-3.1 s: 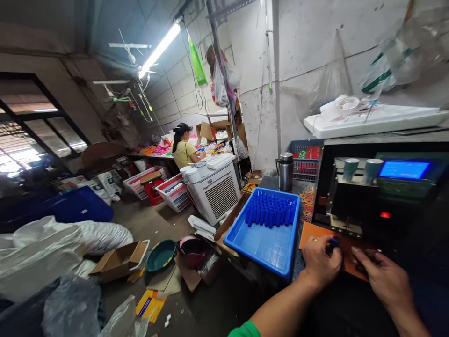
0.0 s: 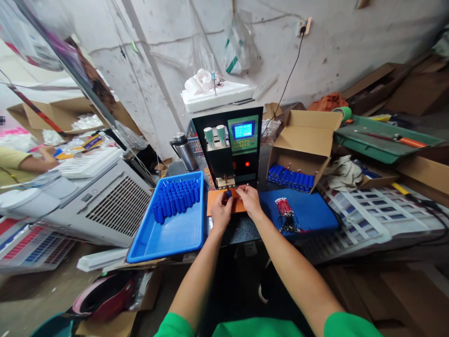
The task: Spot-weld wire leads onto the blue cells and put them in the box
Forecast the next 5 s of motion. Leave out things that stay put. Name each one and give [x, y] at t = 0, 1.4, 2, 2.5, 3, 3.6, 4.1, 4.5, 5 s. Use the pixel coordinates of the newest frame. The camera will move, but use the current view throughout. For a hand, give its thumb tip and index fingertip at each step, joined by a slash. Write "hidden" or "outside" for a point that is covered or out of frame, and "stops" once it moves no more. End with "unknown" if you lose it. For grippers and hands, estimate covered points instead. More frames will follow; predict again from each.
red and black wire lead: [233, 191] [232, 190] [231, 191] [231, 191] [238, 198] [238, 200] [234, 202] [237, 198] [239, 196]
right hand: [236, 187]/[237, 190] [231, 188]/[231, 191] [231, 189]/[232, 193] [231, 190]/[232, 192] [236, 194]/[240, 199] [237, 193]/[240, 199] [234, 201]/[236, 202] [239, 195]/[240, 198] [239, 191]/[241, 196]

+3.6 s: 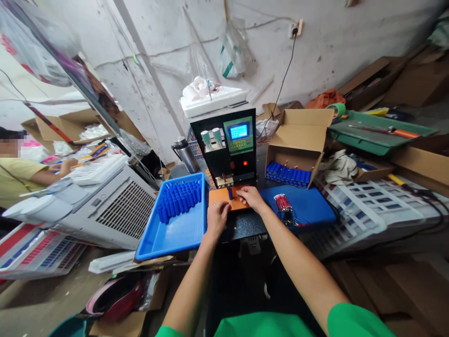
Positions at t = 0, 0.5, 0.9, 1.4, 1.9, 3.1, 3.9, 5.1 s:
blue cylindrical battery cell: [230, 194] [230, 194] [230, 192] [226, 193] [228, 192] [228, 193] [228, 194] [284, 168]
red and black wire lead: [236, 198] [233, 199] [236, 196] [238, 194] [236, 192] [231, 190] [231, 191] [285, 162]
left hand: [228, 205]/[230, 205] [231, 200]/[233, 201] [235, 203]/[235, 193] [232, 194]/[232, 195] [232, 194]/[233, 191] [230, 196]/[232, 192] [231, 196]/[232, 192] [241, 196]/[241, 191]
right hand: [236, 191]/[239, 196] [233, 198]/[235, 199] [237, 193]/[238, 196] [238, 189]/[240, 193] [237, 188]/[238, 191] [229, 187]/[231, 190] [229, 187]/[232, 191] [281, 165]/[282, 163]

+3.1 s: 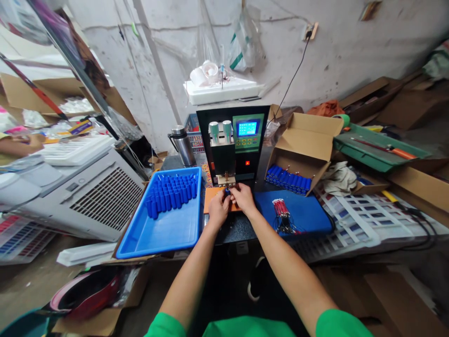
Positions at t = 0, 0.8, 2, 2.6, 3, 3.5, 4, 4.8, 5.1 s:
blue cylindrical battery cell: [227, 193] [227, 193] [287, 172] [282, 173] hidden hidden hidden hidden hidden
red and black wire lead: [231, 190] [231, 191] [288, 167] hidden hidden hidden hidden hidden hidden
left hand: [229, 196]/[231, 192] [229, 196]/[231, 192] [241, 197]/[241, 192] stops
right hand: [229, 187]/[231, 190] [229, 187]/[231, 191] [284, 170]/[285, 167] [275, 174]/[276, 170] [277, 171]/[277, 167] [276, 170]/[276, 167] [281, 176]/[281, 172] [279, 193]/[279, 195] [282, 188]/[282, 190]

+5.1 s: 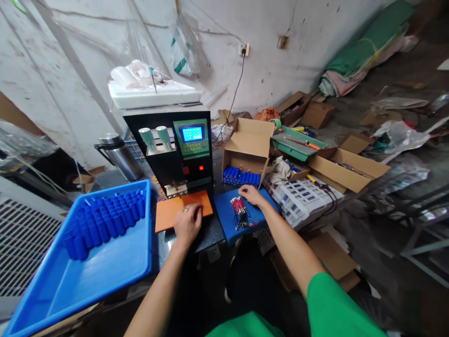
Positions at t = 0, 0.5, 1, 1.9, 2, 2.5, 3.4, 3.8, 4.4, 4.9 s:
blue cylindrical battery cell: hidden hidden hidden hidden hidden [115, 240] [179, 209] stops
red and black wire lead: [239, 197] [243, 181] [212, 204] [193, 225] [191, 223] [193, 219] [192, 208] [187, 202] stops
left hand: [201, 208]/[201, 205] [201, 208]/[200, 204] [212, 215]/[212, 215] [138, 243]/[140, 232] [121, 245]/[121, 227] [125, 238]/[122, 233] [189, 208]/[188, 208] [187, 210]/[187, 204] stops
right hand: [238, 192]/[239, 193] [242, 175]/[242, 176] [213, 194]/[213, 194] [190, 222]/[195, 225] [189, 221]/[195, 224] [192, 215]/[196, 218] [195, 203]/[197, 206] [188, 199]/[188, 203] [184, 200]/[185, 204] [184, 201]/[185, 203]

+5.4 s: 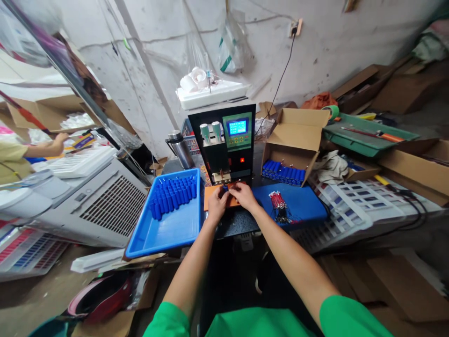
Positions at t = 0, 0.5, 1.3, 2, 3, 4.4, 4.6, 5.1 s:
left hand: [229, 191]/[229, 188] [223, 198]/[223, 195] [228, 196]/[227, 197] [232, 201]/[232, 190] [228, 191]/[229, 189] stops

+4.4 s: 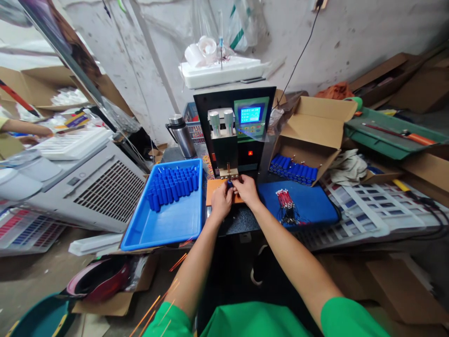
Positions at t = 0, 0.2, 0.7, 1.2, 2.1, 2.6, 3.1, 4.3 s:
blue cylindrical battery cell: [229, 185] [230, 185] [229, 184] [236, 186] [293, 161] [295, 164] [290, 166] hidden
red and black wire lead: [234, 183] [235, 181] [235, 188] [240, 185] [294, 155] [296, 158] hidden hidden
left hand: [231, 188]/[231, 182] [233, 187]/[233, 183] [233, 186]/[235, 184] [237, 189]/[240, 186] [240, 188]/[239, 184] stops
right hand: [232, 179]/[234, 183] [232, 178]/[234, 182] [231, 178]/[233, 184] [238, 188]/[236, 181] [292, 157]/[292, 154] [291, 161]/[292, 157] [285, 163]/[286, 161] [284, 162]/[284, 155]

